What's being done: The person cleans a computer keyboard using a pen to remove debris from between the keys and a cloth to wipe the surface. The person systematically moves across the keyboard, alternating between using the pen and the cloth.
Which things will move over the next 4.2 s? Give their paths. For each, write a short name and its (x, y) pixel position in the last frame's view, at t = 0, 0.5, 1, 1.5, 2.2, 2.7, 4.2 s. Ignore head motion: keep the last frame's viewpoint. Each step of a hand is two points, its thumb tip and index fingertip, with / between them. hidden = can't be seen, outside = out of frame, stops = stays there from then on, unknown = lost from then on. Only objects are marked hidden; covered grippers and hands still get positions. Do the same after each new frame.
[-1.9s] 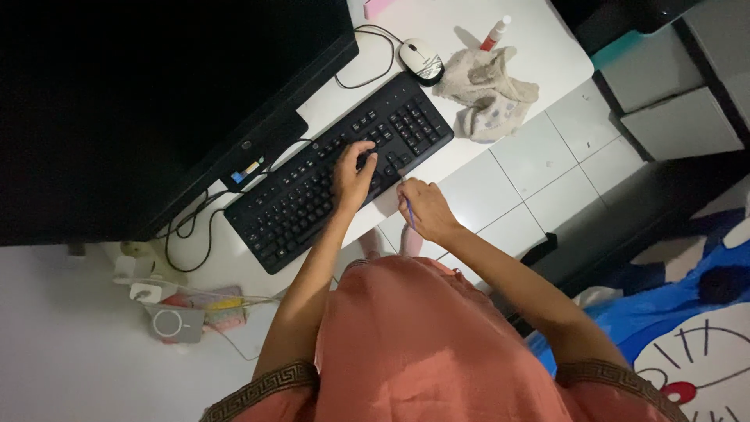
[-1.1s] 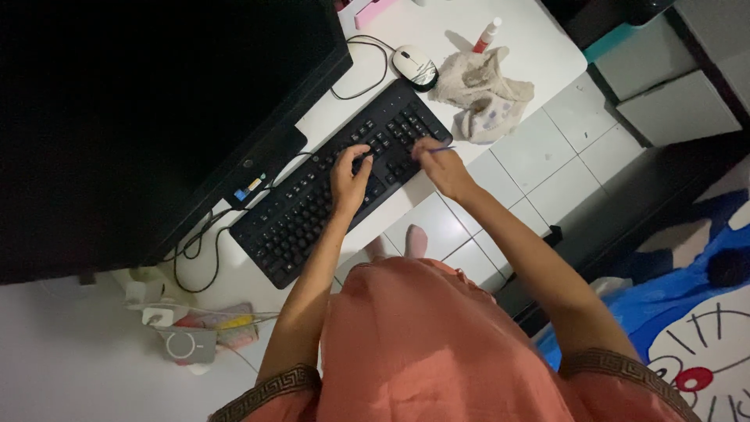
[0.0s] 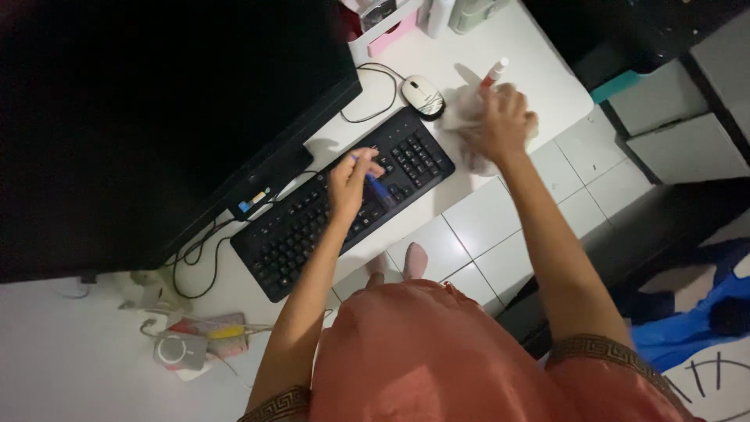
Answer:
thin blue paintbrush: (374, 182) (335, 171) (343, 180) (348, 187) hidden hidden (344, 186)
off-white cleaning cloth: (480, 124) (417, 164) (420, 181) (410, 200) (445, 194) (454, 204) (425, 204)
left hand: (366, 153)/(376, 154) (332, 150)/(346, 154) (338, 159)/(350, 163) (344, 164)/(356, 169) (340, 166)/(353, 171) (340, 163)/(354, 170) (338, 164)/(346, 165)
right hand: (460, 136)/(483, 91) (417, 166)/(414, 138) (407, 203)/(399, 187) (399, 193)/(402, 166) (415, 181)/(407, 164) (434, 176)/(425, 170) (382, 207)/(377, 201)

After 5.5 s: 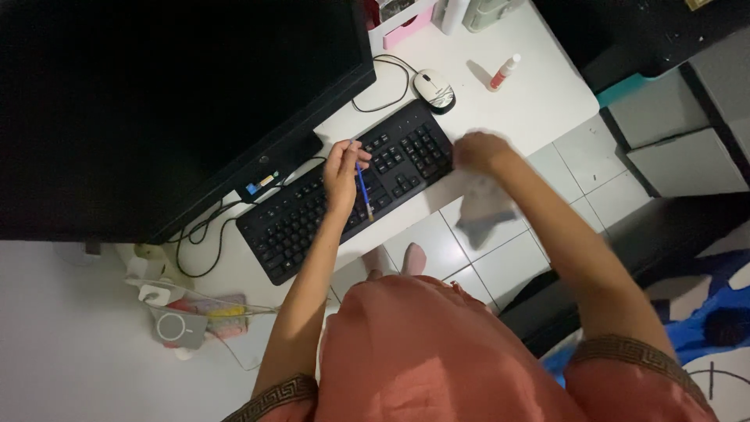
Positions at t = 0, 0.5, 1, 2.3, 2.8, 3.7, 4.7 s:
thin blue paintbrush: (362, 183) (401, 159) (484, 128) (425, 150) (414, 158) (432, 139) (474, 121)
off-white cleaning cloth: (485, 199) (493, 125) stops
left hand: (353, 146)/(359, 146) (387, 124)/(393, 117) (464, 165)/(468, 170) (372, 169)/(374, 166) (370, 170)/(371, 165) (366, 173)/(369, 168) (427, 176)/(424, 182)
right hand: (455, 159)/(457, 158) (405, 176)/(405, 183) (470, 145)/(466, 148) (410, 159)/(410, 153) (406, 172)/(405, 170) (423, 152)/(433, 158) (465, 122)/(456, 131)

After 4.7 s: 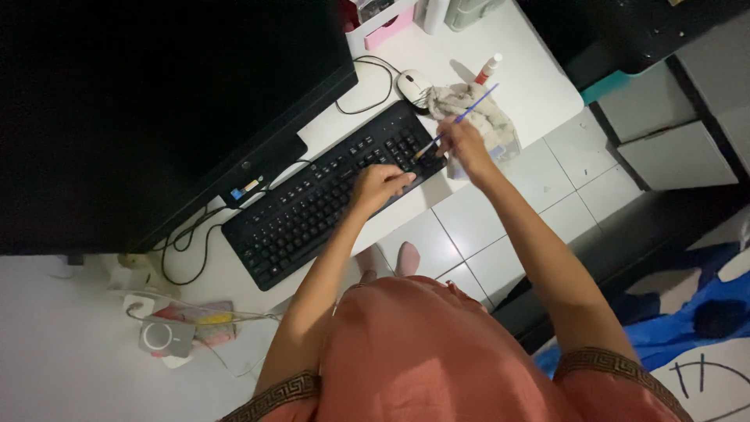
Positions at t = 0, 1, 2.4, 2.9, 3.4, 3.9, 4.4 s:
thin blue paintbrush: (456, 122) (385, 120) (402, 143) (406, 146) (402, 157) (464, 140) (431, 162)
left hand: (410, 178)/(408, 183) (348, 172)/(351, 166) (351, 178)/(352, 171) (360, 174)/(361, 168) (372, 169)/(373, 163) (401, 168)/(407, 163) (386, 164)/(387, 157)
right hand: (447, 123)/(439, 132) (375, 131)/(387, 131) (397, 162)/(393, 154) (404, 168)/(399, 160) (407, 172)/(420, 177) (447, 147)/(448, 156) (415, 169)/(413, 176)

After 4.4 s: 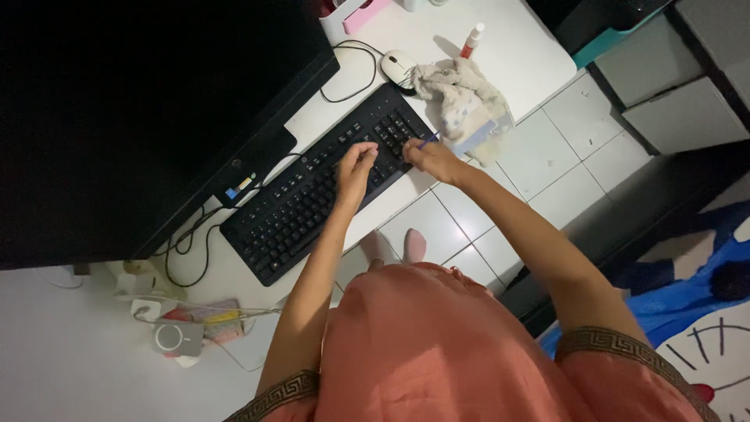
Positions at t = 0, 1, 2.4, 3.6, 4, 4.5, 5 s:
thin blue paintbrush: (420, 144) (441, 110) (374, 125) (389, 133) (393, 134) (464, 113) (457, 122)
left hand: (373, 150)/(375, 143) (413, 142)/(415, 144) (343, 166)/(345, 160) (355, 162)/(357, 159) (362, 162)/(365, 159) (385, 161)/(390, 158) (425, 176)/(423, 180)
right hand: (404, 153)/(404, 160) (417, 116)/(415, 128) (363, 135)/(373, 134) (401, 157)/(400, 156) (396, 157)/(394, 152) (451, 122)/(451, 130) (444, 134)/(445, 141)

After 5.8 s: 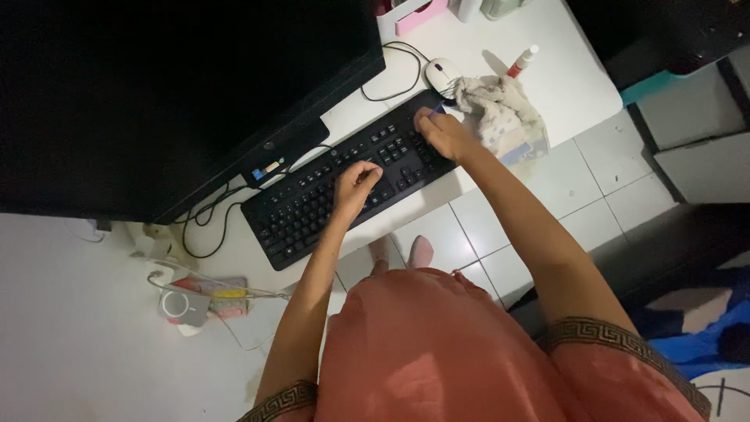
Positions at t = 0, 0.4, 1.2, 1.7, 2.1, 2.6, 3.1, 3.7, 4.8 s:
thin blue paintbrush: (430, 115) (426, 112) (449, 118) (458, 132) (458, 125) (464, 106) (441, 111) (457, 121) (491, 130)
left hand: (380, 172)/(379, 168) (380, 169)/(379, 165) (388, 170)/(388, 166) (398, 169)/(400, 165) (431, 167)/(432, 172) (397, 162)/(402, 167) (392, 162)/(394, 162) (397, 162)/(400, 159) (433, 161)/(439, 159)
right hand: (415, 117)/(416, 131) (415, 126)/(423, 140) (433, 130)/(439, 140) (442, 143)/(447, 152) (441, 139)/(441, 146) (441, 108)/(435, 117) (431, 125)/(433, 129) (438, 127)/(440, 143) (476, 136)/(477, 144)

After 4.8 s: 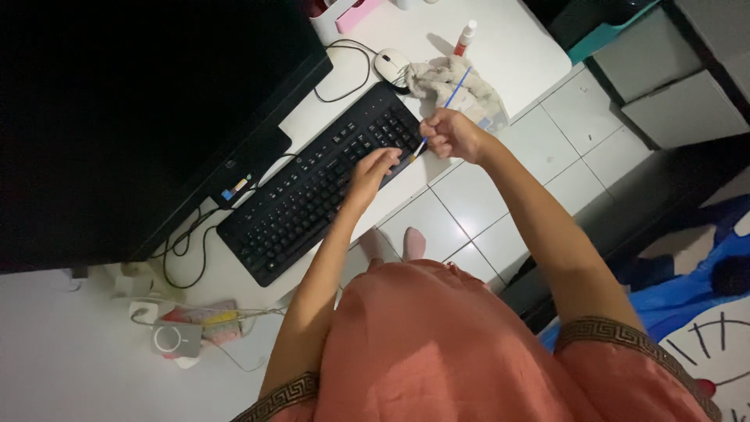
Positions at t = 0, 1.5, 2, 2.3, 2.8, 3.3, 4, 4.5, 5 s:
thin blue paintbrush: (442, 113) (393, 153) (401, 157) (397, 159) (431, 118) (423, 129) (420, 114) (418, 131) (487, 86)
left hand: (393, 153)/(399, 150) (360, 148)/(360, 146) (358, 145)/(361, 143) (358, 147)/(360, 145) (358, 146)/(360, 144) (358, 147)/(360, 145) (355, 149)/(356, 148) (356, 147)/(359, 145) (372, 139)/(378, 135)
right hand: (429, 121)/(432, 129) (380, 155)/(381, 156) (393, 155)/(397, 151) (389, 154)/(394, 150) (420, 122)/(416, 126) (410, 130)/(406, 129) (405, 122)/(406, 125) (406, 137)/(409, 134) (479, 88)/(475, 99)

